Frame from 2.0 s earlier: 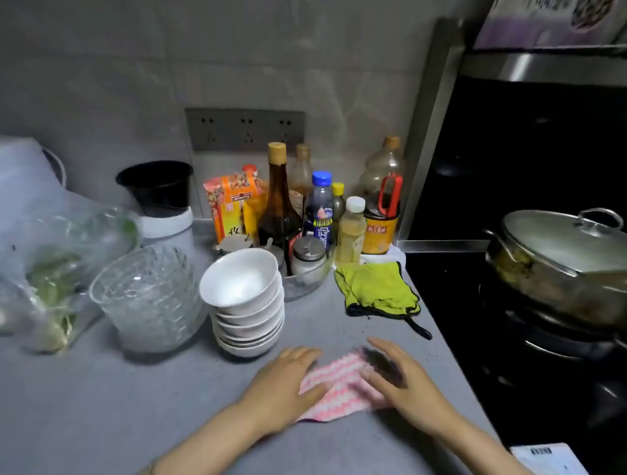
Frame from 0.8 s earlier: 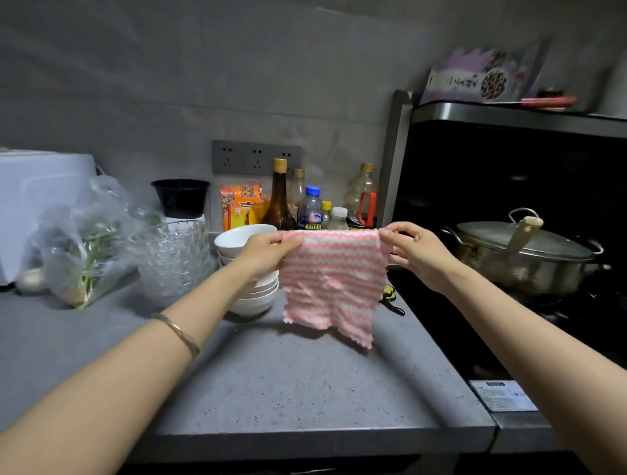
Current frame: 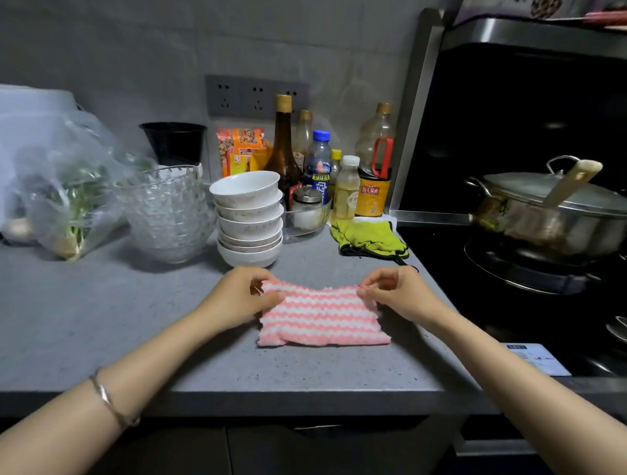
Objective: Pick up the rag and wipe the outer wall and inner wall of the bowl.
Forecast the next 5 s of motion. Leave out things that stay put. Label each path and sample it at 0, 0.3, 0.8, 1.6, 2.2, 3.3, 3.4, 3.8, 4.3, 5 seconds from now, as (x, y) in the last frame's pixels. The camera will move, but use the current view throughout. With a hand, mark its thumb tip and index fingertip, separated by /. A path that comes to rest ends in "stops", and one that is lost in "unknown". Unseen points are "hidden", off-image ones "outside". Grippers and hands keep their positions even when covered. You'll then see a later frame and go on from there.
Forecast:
pink and white striped rag: (322, 316) (324, 320) (335, 299) (346, 218) (327, 325) (290, 252) (299, 244) (309, 239) (294, 225) (370, 218)
white ceramic bowl: (245, 189) (245, 189) (245, 189) (245, 189) (245, 189) (245, 189) (245, 189) (245, 189) (252, 187) (303, 224)
left hand: (285, 294)/(285, 294) (309, 288)/(305, 276) (363, 261)/(356, 271) (320, 193)/(333, 188) (309, 296)/(300, 308) (291, 220)/(290, 242) (301, 222)/(307, 244) (253, 199)/(247, 176) (249, 193)/(250, 193) (297, 203)/(299, 223)
right hand: (357, 291)/(360, 293) (352, 297)/(361, 293) (364, 265)/(357, 263) (382, 198)/(368, 198) (353, 308)/(357, 312) (341, 238)/(328, 241) (336, 222)/(299, 235) (342, 203)/(290, 215) (307, 201)/(282, 209) (373, 194)/(359, 181)

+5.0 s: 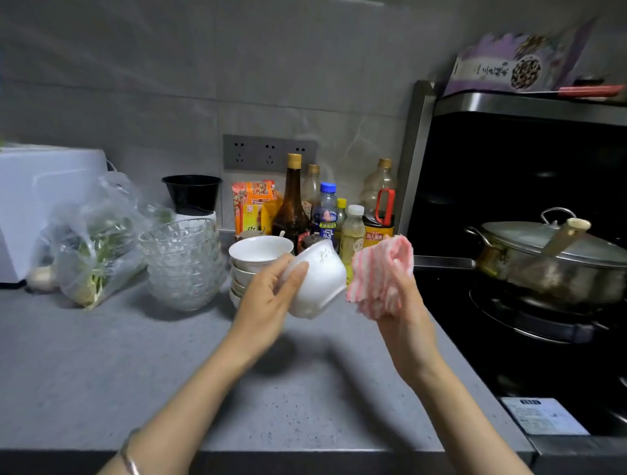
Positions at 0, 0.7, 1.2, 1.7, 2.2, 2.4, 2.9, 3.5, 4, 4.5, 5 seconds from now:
pink and white striped rag: (378, 276) (338, 306) (349, 309) (351, 324) (308, 328) (287, 325) (305, 335) (324, 357) (295, 351) (300, 341) (318, 358)
white ceramic bowl: (315, 279) (329, 305) (323, 327) (318, 351) (276, 354) (267, 364) (268, 374) (282, 394) (267, 376) (260, 392) (273, 398)
left hand: (311, 262)/(312, 278) (301, 275)/(326, 295) (293, 269)/(319, 309) (314, 273)/(298, 333) (253, 283)/(272, 341) (245, 289)/(268, 351) (229, 301)/(266, 352) (278, 301)/(263, 354) (231, 301)/(260, 367) (225, 301)/(257, 363) (246, 300)/(258, 360)
right hand: (381, 257)/(367, 240) (319, 294)/(315, 259) (345, 266)/(321, 257) (339, 272)/(339, 322) (290, 313)/(283, 278) (287, 316)/(277, 280) (304, 295)/(276, 286) (314, 295)/(318, 362) (300, 318)/(284, 280) (297, 299)/(264, 304) (305, 290)/(315, 379)

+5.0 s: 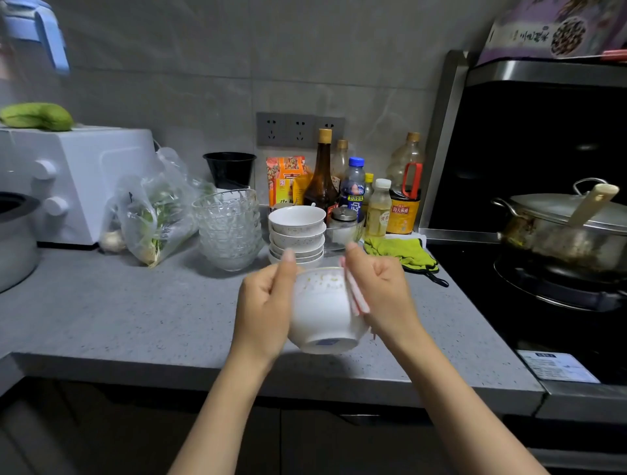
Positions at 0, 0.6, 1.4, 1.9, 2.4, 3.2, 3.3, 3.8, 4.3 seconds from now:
pink and white striped rag: (356, 291) (318, 283) (357, 299) (350, 295) (315, 273) (361, 298) (363, 302) (358, 295) (340, 322)
white ceramic bowl: (324, 309) (308, 302) (318, 310) (333, 320) (312, 307) (317, 304) (316, 304) (321, 303) (318, 312)
left hand: (299, 242)/(306, 294) (283, 250)/(314, 287) (280, 257)/(296, 298) (342, 250)/(334, 304) (307, 243)/(317, 295) (281, 252)/(304, 272) (275, 252)/(301, 266) (300, 247)/(330, 269) (302, 286)/(323, 289)
right hand: (344, 239)/(354, 305) (318, 278)/(308, 246) (353, 263)/(330, 276) (346, 252)/(360, 310) (322, 271)/(316, 236) (358, 262)/(339, 262) (362, 261)/(339, 271) (370, 257)/(358, 310) (321, 275)/(332, 298)

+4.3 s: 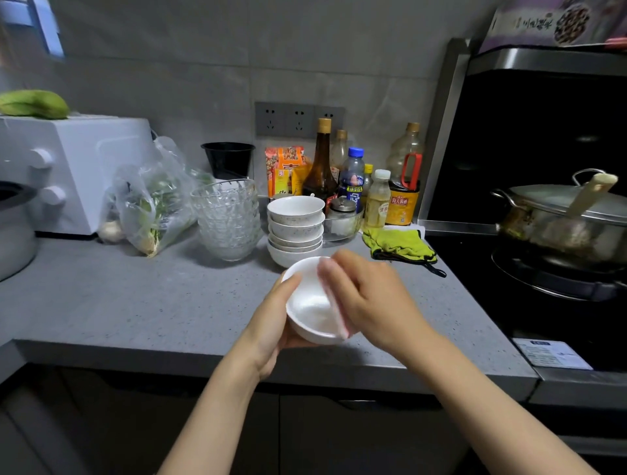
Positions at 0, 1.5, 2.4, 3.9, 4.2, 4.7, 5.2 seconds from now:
pink and white striped rag: (338, 309) (355, 300) (335, 311) (338, 310) (321, 336) (328, 331) (314, 349)
white ceramic bowl: (316, 300) (321, 295) (303, 307) (305, 307) (314, 306) (318, 302) (314, 309)
left hand: (300, 274)/(321, 278) (306, 296)/(303, 276) (281, 285)/(294, 276) (289, 291)/(296, 268) (290, 293)/(301, 273) (294, 285)/(303, 271) (290, 294)/(300, 281)
right hand: (319, 262)/(330, 286) (334, 332)/(322, 323) (323, 342)/(306, 332) (320, 337)/(310, 332) (302, 354)/(293, 338) (313, 341)/(303, 335) (302, 359)/(300, 350)

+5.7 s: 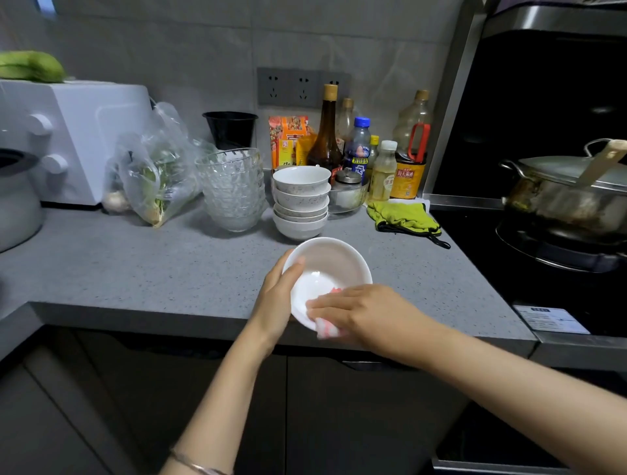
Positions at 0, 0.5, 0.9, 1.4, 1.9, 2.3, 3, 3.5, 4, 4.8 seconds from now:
pink and white striped rag: (329, 315) (346, 276) (325, 284) (327, 279) (367, 263) (368, 257) (369, 220) (321, 237) (346, 231) (401, 273)
white ceramic bowl: (326, 282) (320, 293) (326, 284) (323, 276) (321, 258) (318, 246) (308, 247) (312, 252) (325, 243) (347, 250)
left hand: (302, 257)/(317, 248) (301, 266)/(318, 260) (299, 264)/(316, 261) (294, 255)/(309, 247) (272, 227)/(316, 234) (272, 229)/(309, 226) (271, 212)/(293, 221) (282, 212)/(307, 227) (299, 206)/(318, 216) (326, 220)/(338, 225)
right hand: (320, 325)/(318, 320) (347, 328)/(326, 302) (303, 347)/(303, 283) (323, 329)/(312, 279) (317, 271)/(315, 264) (339, 230)/(338, 231) (356, 215)/(343, 196) (320, 261)/(306, 221) (349, 239)/(335, 207) (409, 240)/(404, 231)

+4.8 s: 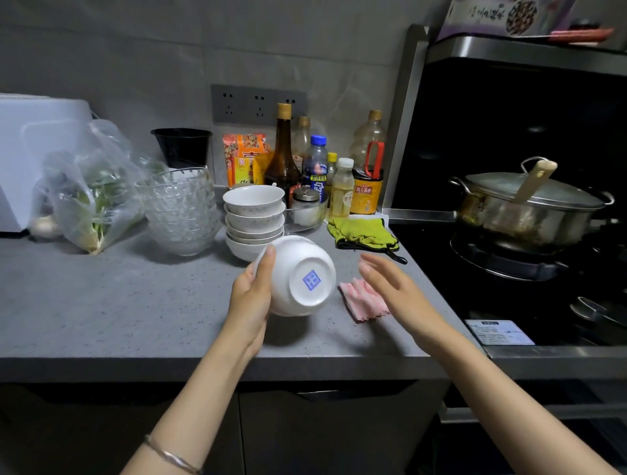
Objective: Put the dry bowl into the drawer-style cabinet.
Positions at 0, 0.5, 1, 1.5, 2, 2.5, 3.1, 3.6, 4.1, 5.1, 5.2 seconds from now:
white ceramic bowl: (296, 275) (426, 317) (490, 413) (456, 442) (448, 444) (479, 453) (513, 459) outside (540, 466) (504, 465) (503, 465)
black drawer with steel handle and wire dish rack: (554, 402) (554, 402) (554, 402) outside outside outside outside outside stops
left hand: (273, 246)/(287, 249) (401, 274)/(406, 284) (484, 396)/(476, 381) (461, 442)/(440, 407) (446, 440)/(437, 412) (476, 451)/(468, 428) (521, 458)/(495, 429) (538, 450)/(521, 449) outside/(502, 435) outside/(490, 440) outside/(491, 441)
right hand: (357, 264)/(356, 252) (438, 320)/(436, 288) (576, 436)/(536, 395) (493, 397)/(483, 397) (496, 416)/(491, 415) (547, 430)/(565, 456) outside outside (546, 449)/(537, 445) (503, 446)/(503, 447) (503, 445)/(504, 447)

